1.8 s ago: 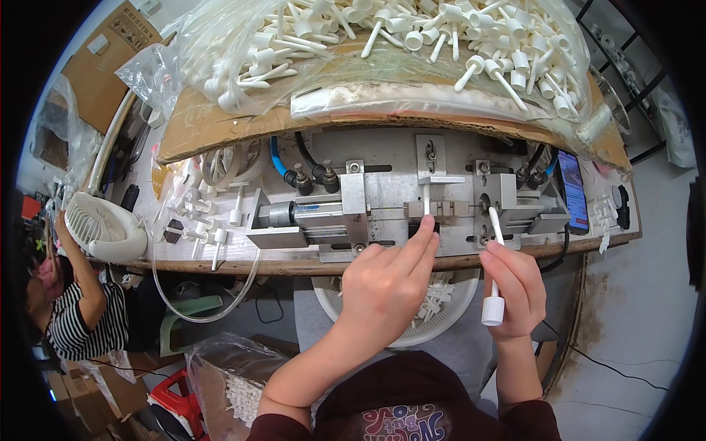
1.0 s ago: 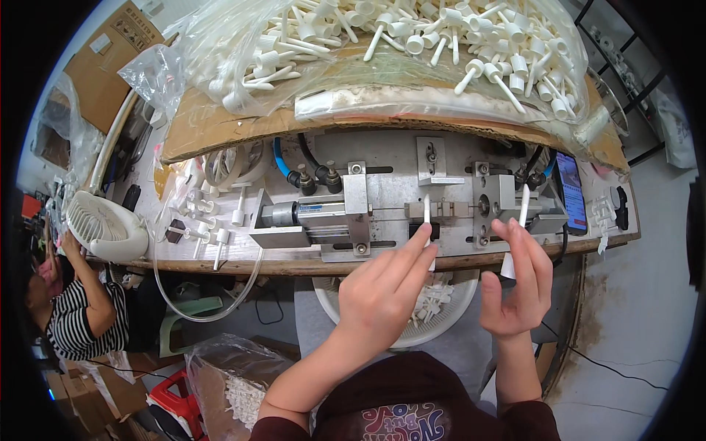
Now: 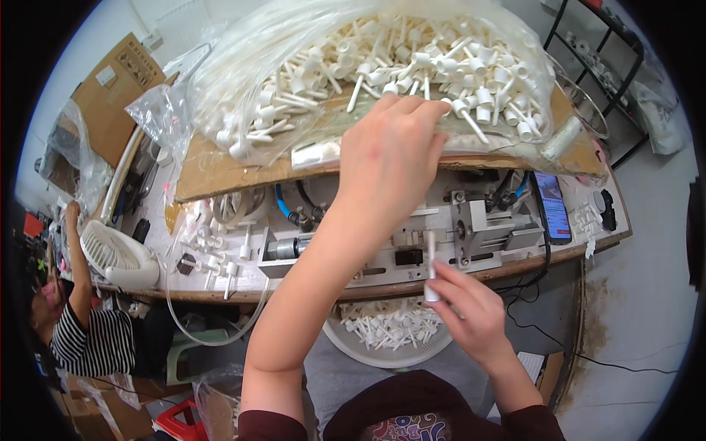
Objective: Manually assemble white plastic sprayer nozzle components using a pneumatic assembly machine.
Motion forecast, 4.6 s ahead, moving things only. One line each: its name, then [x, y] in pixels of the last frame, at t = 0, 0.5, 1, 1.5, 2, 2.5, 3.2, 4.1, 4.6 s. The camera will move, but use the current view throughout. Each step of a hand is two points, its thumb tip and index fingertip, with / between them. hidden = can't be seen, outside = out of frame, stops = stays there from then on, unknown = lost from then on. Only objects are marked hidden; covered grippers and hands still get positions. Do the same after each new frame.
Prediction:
white plastic nozzle: [431, 268] [419, 257] [413, 237] [409, 250] hidden hidden hidden hidden hidden
white plastic nozzle: [452, 108] [439, 152] [386, 222] [376, 250] [411, 257] [413, 229] [409, 237] hidden hidden
bunch of white plastic nozzles: hidden hidden hidden hidden hidden [404, 92] [483, 95] [495, 258] [449, 301]
left hand: [444, 137]/[444, 107] [419, 150]/[437, 127] [388, 268]/[402, 228] [376, 293]/[382, 263] [407, 299]/[411, 277] [411, 286]/[415, 264] [428, 288]/[418, 242] [413, 288]/[417, 265] [444, 321]/[440, 282]
right hand: [433, 301]/[435, 284] [426, 302]/[420, 280] [424, 285]/[418, 266] [424, 256]/[420, 239] [418, 83]/[406, 79] [398, 115]/[395, 98] [481, 113]/[482, 85] [479, 273]/[494, 245] [446, 301]/[454, 284]

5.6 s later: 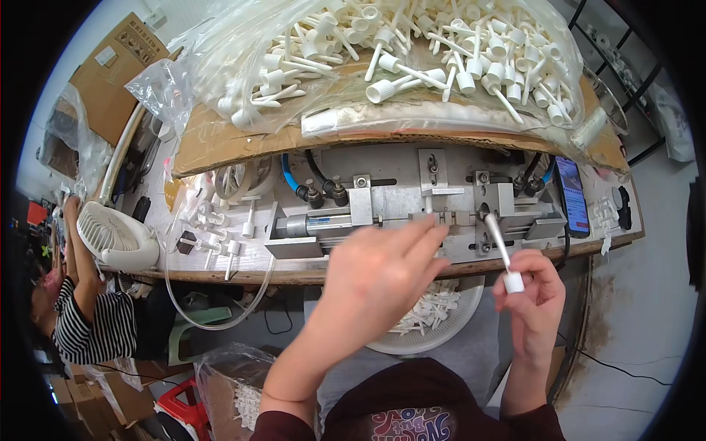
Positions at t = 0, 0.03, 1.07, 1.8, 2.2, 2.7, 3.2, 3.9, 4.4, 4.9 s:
bunch of white plastic nozzles: [504, 256] [505, 252] [428, 235] hidden hidden hidden hidden hidden hidden hidden
white plastic nozzle: [390, 87] [390, 87] [368, 167] [427, 223] [430, 210] [426, 210] [435, 273] hidden hidden hidden
bunch of white plastic nozzles: hidden hidden hidden [416, 68] [452, 73] [447, 80] [471, 71] [467, 258] [512, 268] [493, 280]
white plastic nozzle: hidden hidden hidden hidden hidden hidden hidden [436, 263] [427, 217] [430, 217]
left hand: [430, 259]/[437, 237] [432, 247]/[438, 222] [364, 174]/[370, 156] [428, 281]/[429, 259] [428, 271]/[431, 250] [426, 270]/[430, 250] [436, 312]/[439, 278] [434, 281]/[434, 253] [426, 272]/[432, 248] [435, 281]/[440, 252]
right hand: [503, 291]/[514, 273] [500, 290]/[510, 270] [450, 240]/[453, 218] [439, 78]/[424, 65] [448, 84]/[441, 69] [442, 87]/[436, 75] [452, 74]/[447, 61] [448, 257]/[449, 237] [498, 264]/[494, 254] [488, 255]/[486, 279]

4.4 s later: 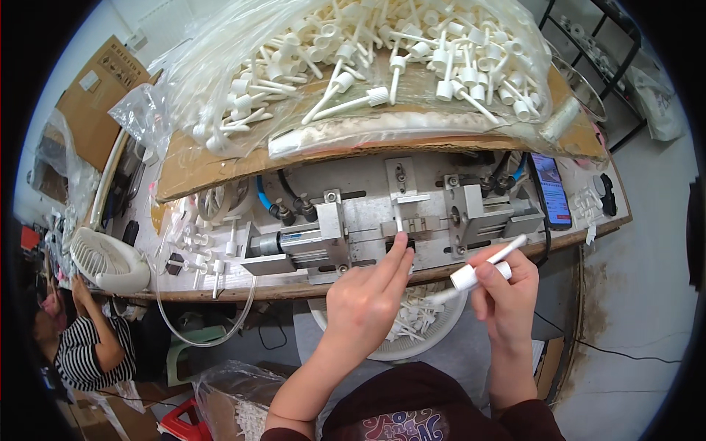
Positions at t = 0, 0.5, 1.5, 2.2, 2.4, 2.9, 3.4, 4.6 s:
bunch of white plastic nozzles: [485, 268] [469, 281] [483, 273] [402, 244] [399, 233] hidden hidden hidden
white plastic nozzle: [353, 105] [353, 105] [353, 105] [353, 105] [350, 102] [412, 238] [402, 240] hidden
white plastic nozzle: [329, 96] [329, 96] [329, 96] [337, 97] [339, 97] [399, 250] [353, 262] [403, 240]
left hand: [403, 279]/[406, 255] [412, 287]/[413, 259] [409, 279]/[408, 254] [341, 104]/[333, 74] [331, 103]/[334, 81] [388, 239]/[403, 214] [382, 296]/[374, 240] [403, 286]/[407, 263]
right hand: [471, 265]/[466, 256] [462, 258]/[462, 281] [493, 284]/[484, 252] [412, 283]/[411, 266] [411, 277]/[409, 260] [431, 287]/[432, 245] [418, 283]/[414, 265] [433, 77]/[411, 51]

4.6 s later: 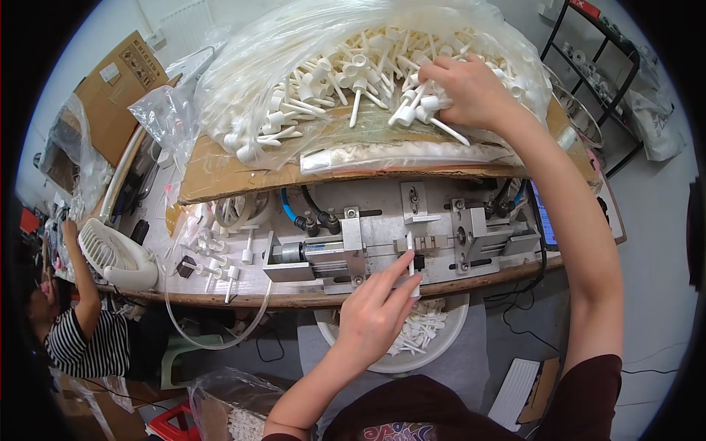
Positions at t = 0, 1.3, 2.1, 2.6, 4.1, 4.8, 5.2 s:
bunch of white plastic nozzles: [425, 97] [490, 77] [467, 246] [496, 259] [449, 274] [411, 246] [412, 255]
white plastic nozzle: hidden hidden [448, 308] [411, 242] hidden hidden hidden
white plastic nozzle: hidden hidden hidden hidden hidden [389, 112] [361, 150]
left hand: [411, 298]/[415, 276] [427, 290]/[422, 241] [436, 352]/[445, 316] [417, 289]/[418, 268] [416, 289]/[418, 266] [391, 130]/[394, 110] [373, 178]/[368, 153]
right hand: [444, 108]/[426, 82] [505, 76]/[495, 64] [486, 250]/[475, 224] [480, 286]/[505, 259] [440, 308]/[447, 289] [425, 289]/[418, 273] [429, 240]/[433, 219]

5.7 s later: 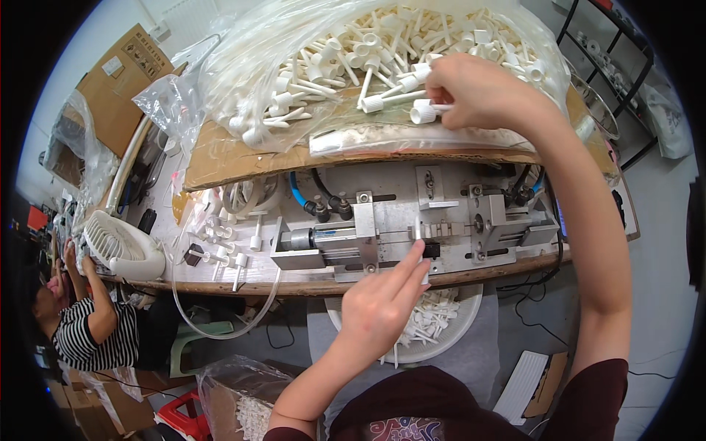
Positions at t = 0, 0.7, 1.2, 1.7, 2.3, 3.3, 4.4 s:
white plastic nozzle: [419, 243] [426, 226] hidden hidden hidden hidden hidden
bunch of white plastic nozzles: [435, 108] [507, 99] [528, 227] [515, 280] [472, 289] [455, 256] [431, 267]
white plastic nozzle: hidden hidden [430, 264] [424, 228] hidden hidden hidden
white plastic nozzle: hidden hidden hidden hidden [444, 265] [430, 248] hidden
left hand: [422, 286]/[425, 264] [435, 279]/[433, 251] [438, 307]/[433, 278] [427, 282]/[430, 258] [448, 309]/[450, 273] [404, 171]/[407, 139] [413, 270]/[421, 233]
right hand: [459, 116]/[453, 106] [506, 96]/[492, 97] [511, 233]/[493, 231] [485, 275]/[491, 244] [468, 278]/[477, 235] [455, 294]/[455, 270] [518, 96]/[498, 76]

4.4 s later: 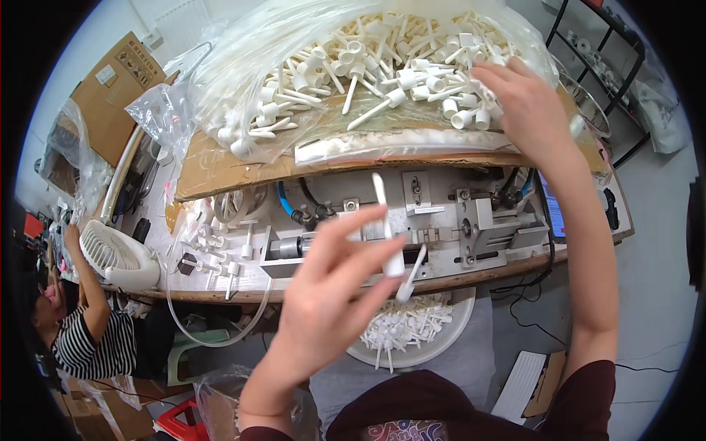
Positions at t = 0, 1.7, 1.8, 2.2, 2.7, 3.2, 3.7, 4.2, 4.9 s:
white plastic nozzle: hidden [410, 254] [411, 252] [408, 235] [397, 301] hidden hidden hidden hidden
white plastic nozzle: hidden [516, 237] [516, 234] [471, 247] [413, 253] [410, 243] hidden hidden hidden
white plastic nozzle: hidden [355, 106] [355, 106] [355, 106] [369, 92] [360, 122] [404, 244] [411, 233] hidden
bunch of white plastic nozzles: hidden hidden hidden hidden hidden hidden [391, 100] [408, 96] [438, 264]
left hand: [395, 277]/[400, 241] [415, 302]/[417, 276] [414, 297]/[416, 272] [415, 287]/[417, 263] [376, 113]/[367, 92] [354, 140]/[355, 108] [404, 295]/[411, 269] [408, 287]/[413, 264] [420, 299]/[416, 261]
right hand: [499, 96]/[479, 78] [498, 236]/[483, 213] [504, 241]/[487, 210] [463, 290]/[474, 259] [430, 293]/[425, 277] [423, 284]/[422, 267] [405, 110]/[398, 77] [414, 115]/[396, 82] [439, 287]/[426, 269]

